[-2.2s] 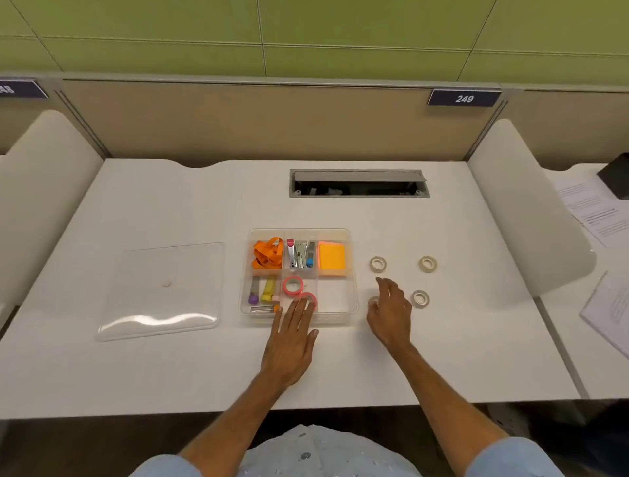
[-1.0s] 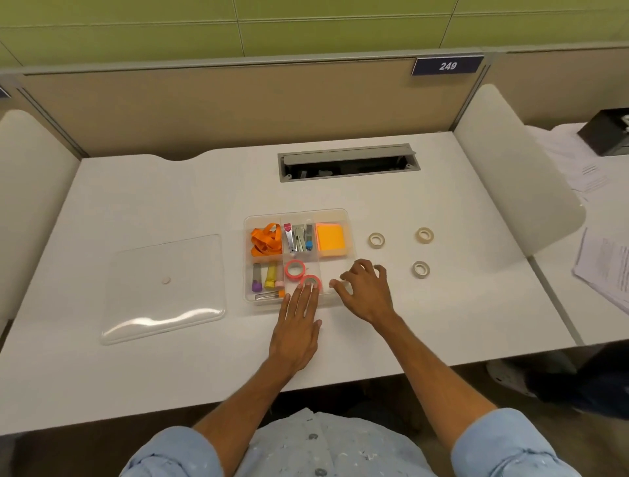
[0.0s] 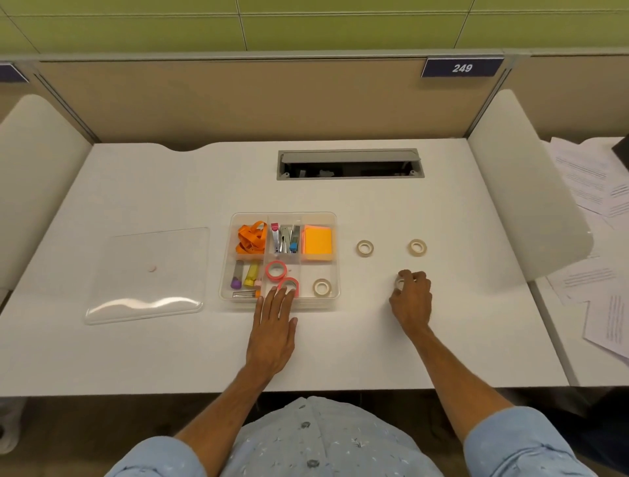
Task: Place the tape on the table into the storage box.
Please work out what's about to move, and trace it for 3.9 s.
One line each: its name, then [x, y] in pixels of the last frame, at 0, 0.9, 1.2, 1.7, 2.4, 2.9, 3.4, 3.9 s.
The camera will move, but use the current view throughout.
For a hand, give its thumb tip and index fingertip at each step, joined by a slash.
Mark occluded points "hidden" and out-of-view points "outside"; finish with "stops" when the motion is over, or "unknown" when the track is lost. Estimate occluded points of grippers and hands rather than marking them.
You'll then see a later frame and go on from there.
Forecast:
small clear tape roll: [402, 282] [313, 282] [308, 289] stops
small clear tape roll: [365, 248] [365, 248] [365, 248] [363, 248] [353, 278] [334, 273] [324, 288] [324, 288]
right hand: [403, 293]/[403, 278] [309, 287]/[310, 272] [314, 286]/[311, 274] [358, 271]/[365, 248] [358, 285]/[359, 279] [330, 282]/[334, 265] [352, 272]/[353, 252] [401, 268]/[413, 249]

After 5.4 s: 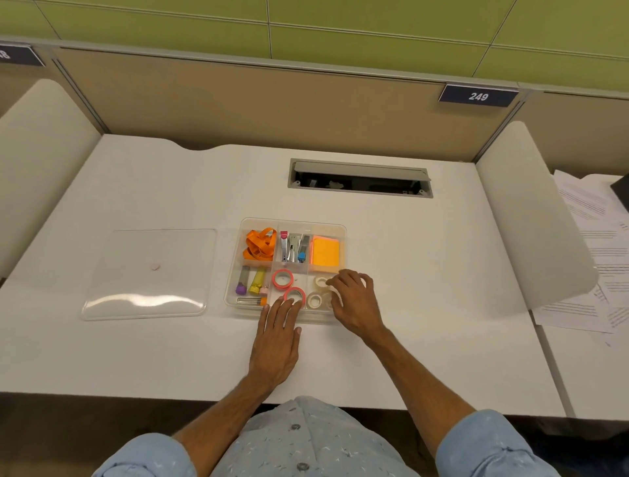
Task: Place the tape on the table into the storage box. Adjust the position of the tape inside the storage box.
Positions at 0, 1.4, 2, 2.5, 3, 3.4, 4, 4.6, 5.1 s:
small clear tape roll: [331, 301] [331, 301] [327, 289] [317, 279] stops
right hand: [333, 292]/[329, 281] [336, 292]/[329, 280] [332, 282]/[332, 276] [322, 274]/[328, 276] [322, 281]/[326, 276] [341, 288]/[335, 279] [331, 294]/[330, 283] [323, 289]/[328, 282] [335, 283]/[338, 278]

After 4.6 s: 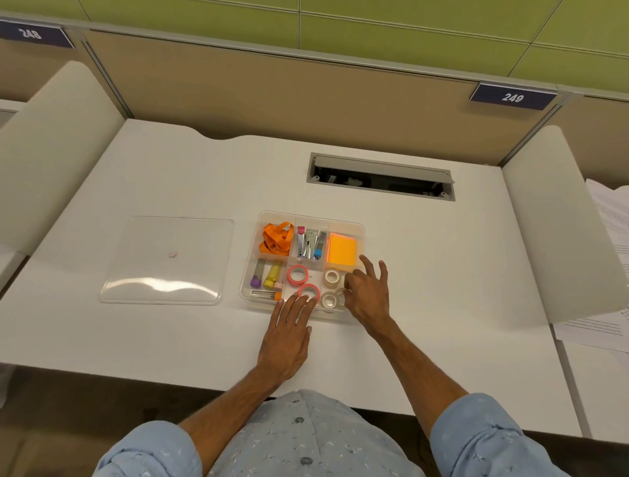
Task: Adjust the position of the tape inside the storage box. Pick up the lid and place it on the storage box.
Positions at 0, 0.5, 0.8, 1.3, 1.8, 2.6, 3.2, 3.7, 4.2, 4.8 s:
small clear tape roll: [342, 298] [347, 289] [339, 295] [335, 295] [332, 296] stops
left hand: [311, 324]/[311, 297] [311, 324]/[311, 297] [311, 324]/[311, 297] [311, 325]/[311, 297] [311, 325]/[311, 298] [311, 325]/[311, 298] [310, 328]/[310, 301] [308, 323]/[309, 301] [259, 292]/[262, 272] [160, 300]/[156, 279]
right hand: [339, 288]/[344, 281] [352, 283]/[355, 277] [347, 285]/[348, 281] [339, 291]/[344, 284] [341, 286]/[340, 285] [337, 293]/[340, 288] [337, 294]/[339, 296] [335, 292]/[340, 297] [296, 269]/[296, 258] [204, 300]/[200, 285]

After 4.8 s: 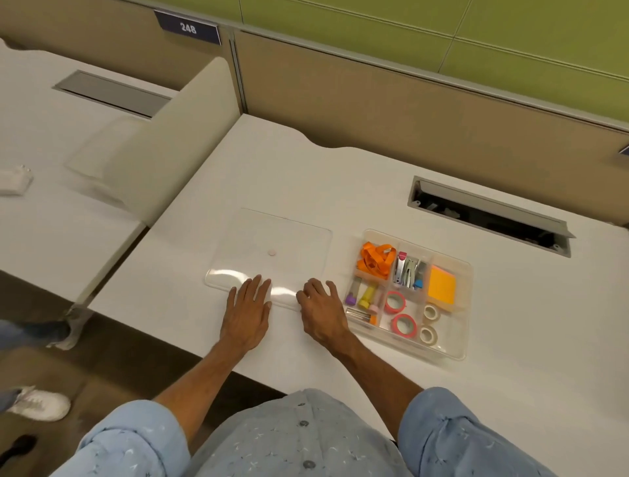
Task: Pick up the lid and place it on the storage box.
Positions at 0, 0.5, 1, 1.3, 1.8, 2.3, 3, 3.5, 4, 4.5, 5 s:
clear plastic lid: [269, 257] [267, 255] [257, 245] [267, 225] [349, 250] [395, 281] [404, 290] stops
left hand: [266, 299]/[264, 277] [274, 299]/[276, 272] [264, 261]/[275, 253] [278, 225]/[269, 191] [294, 237]/[280, 219] [342, 267]/[345, 249] [354, 281]/[353, 258] [356, 282]/[350, 260] [390, 279]/[372, 256] [386, 290]/[370, 263] [399, 263]/[392, 237]
right hand: [305, 307]/[301, 291] [295, 302]/[297, 290] [321, 265]/[314, 251] [334, 241]/[331, 242] [424, 259]/[424, 253] [479, 300]/[479, 288] [477, 316]/[480, 299] [474, 311]/[480, 296] [440, 302]/[457, 283] [437, 304]/[469, 291] [453, 284]/[470, 265]

